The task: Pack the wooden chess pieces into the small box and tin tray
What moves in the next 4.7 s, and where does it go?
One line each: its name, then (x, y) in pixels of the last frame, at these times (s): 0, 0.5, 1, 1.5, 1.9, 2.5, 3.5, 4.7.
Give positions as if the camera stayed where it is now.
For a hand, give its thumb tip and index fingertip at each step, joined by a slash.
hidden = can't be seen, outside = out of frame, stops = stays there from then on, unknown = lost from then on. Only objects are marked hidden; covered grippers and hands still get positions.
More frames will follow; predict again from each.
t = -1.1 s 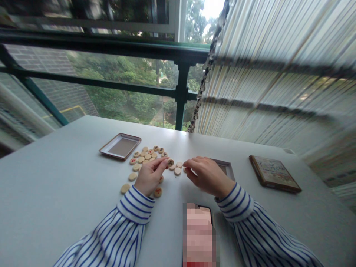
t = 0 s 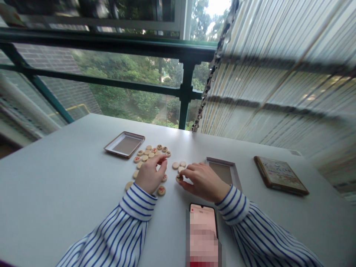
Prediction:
round wooden chess piece with dark character: (181, 170) (181, 170) (181, 170) (181, 171) (181, 172) (179, 165) (164, 160) hidden
left hand: (167, 161)/(168, 156) (167, 164)/(168, 159) (169, 167)/(172, 161) (170, 168)/(173, 162) (170, 168)/(172, 163) (177, 171)/(177, 162) (165, 163)/(166, 158) (166, 161)/(165, 157)
right hand: (181, 182)/(182, 178) (179, 186)/(181, 183) (184, 173)/(180, 172) (183, 176)/(180, 175) (182, 176)/(183, 177) (181, 166)/(180, 166) (183, 163)/(181, 163) (176, 168)/(176, 168)

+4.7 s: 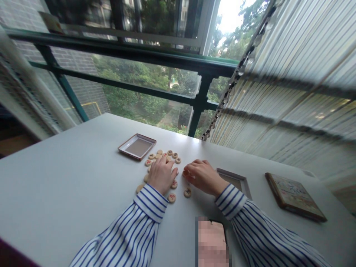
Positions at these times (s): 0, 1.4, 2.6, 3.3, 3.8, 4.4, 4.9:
round wooden chess piece with dark character: (193, 172) (193, 172) (192, 173) (189, 169) stops
left hand: (177, 168)/(176, 163) (186, 172)/(187, 169) (186, 178)/(185, 171) (189, 172)/(189, 166) (186, 170)/(184, 162) (163, 157)/(162, 151) (152, 179)/(153, 172)
right hand: (187, 176)/(187, 176) (191, 164)/(189, 165) (192, 172)/(192, 172) (192, 165)/(189, 169) (192, 165)/(187, 163) (190, 169)/(186, 165) (190, 170)/(191, 169)

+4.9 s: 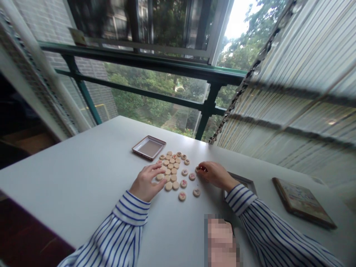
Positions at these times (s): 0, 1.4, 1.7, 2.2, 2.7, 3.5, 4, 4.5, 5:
round wooden chess piece with red character: hidden (154, 175) (154, 178) (155, 178) (156, 185) stops
left hand: (165, 178)/(165, 172) (154, 176)/(155, 173) (153, 175)/(154, 170) (158, 181)/(156, 173) (157, 186)/(156, 181) (155, 176)/(154, 169) (156, 163)/(155, 159) (156, 165)/(158, 161) (155, 165)/(158, 161)
right hand: (198, 171)/(199, 170) (177, 180)/(175, 176) (173, 182)/(172, 179) (164, 183)/(163, 177) (172, 187)/(173, 183) (175, 181)/(172, 179) (177, 179)/(175, 177) (172, 184)/(173, 184) (167, 188)/(171, 189)

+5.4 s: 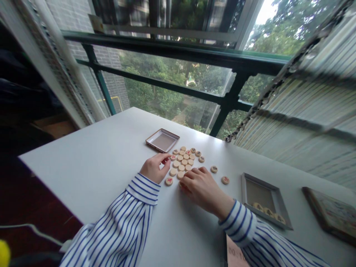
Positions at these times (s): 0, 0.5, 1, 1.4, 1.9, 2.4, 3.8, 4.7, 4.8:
round wooden chess piece with red character: (182, 184) (185, 171) (186, 171) (182, 171) (179, 183) (178, 185) stops
left hand: (169, 160)/(173, 156) (177, 171)/(182, 163) (185, 177)/(187, 167) (182, 175)/(185, 168) (179, 186)/(179, 180) (179, 186)/(179, 179) (184, 176)/(183, 165) (183, 173)/(185, 165) (183, 173)/(184, 164)
right hand: (182, 184)/(184, 185) (187, 172)/(185, 171) (188, 170)/(186, 169) (193, 166)/(189, 167) (196, 168)/(191, 168) (191, 175)/(192, 173) (190, 169)/(188, 170) stops

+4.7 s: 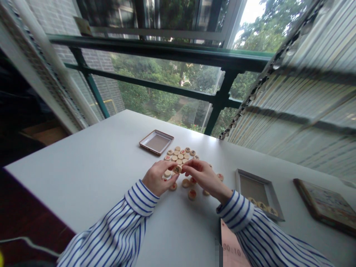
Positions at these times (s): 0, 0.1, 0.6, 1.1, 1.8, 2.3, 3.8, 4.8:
round wooden chess piece with dark character: (177, 169) (178, 169) (177, 169) (179, 171) (211, 180) (238, 180) (252, 177) (251, 176)
left hand: (176, 173)/(178, 166) (176, 173)/(178, 165) (178, 174)/(178, 166) (179, 176)/(179, 167) (210, 186)/(210, 175) (238, 187)/(238, 175) (255, 176)/(250, 174) (255, 176)/(248, 175)
right hand: (184, 167)/(182, 169) (184, 167)/(182, 168) (188, 162)/(185, 165) (209, 157)/(205, 159) (248, 180)/(238, 176) (260, 180)/(250, 178) (257, 179)/(250, 176) (254, 177)/(248, 174)

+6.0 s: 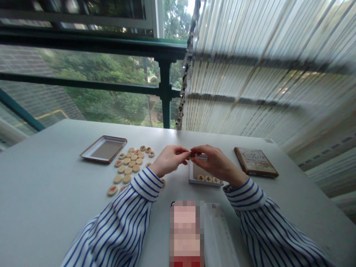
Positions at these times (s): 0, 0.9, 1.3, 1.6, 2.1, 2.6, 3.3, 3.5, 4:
round wooden chess piece with dark character: (192, 155) (194, 168) (193, 172) stops
left hand: (192, 153)/(192, 155) (188, 165)/(189, 161) (190, 169)/(191, 167) stops
right hand: (193, 159)/(189, 153) (196, 169)/(195, 170) (196, 174)/(196, 175) stops

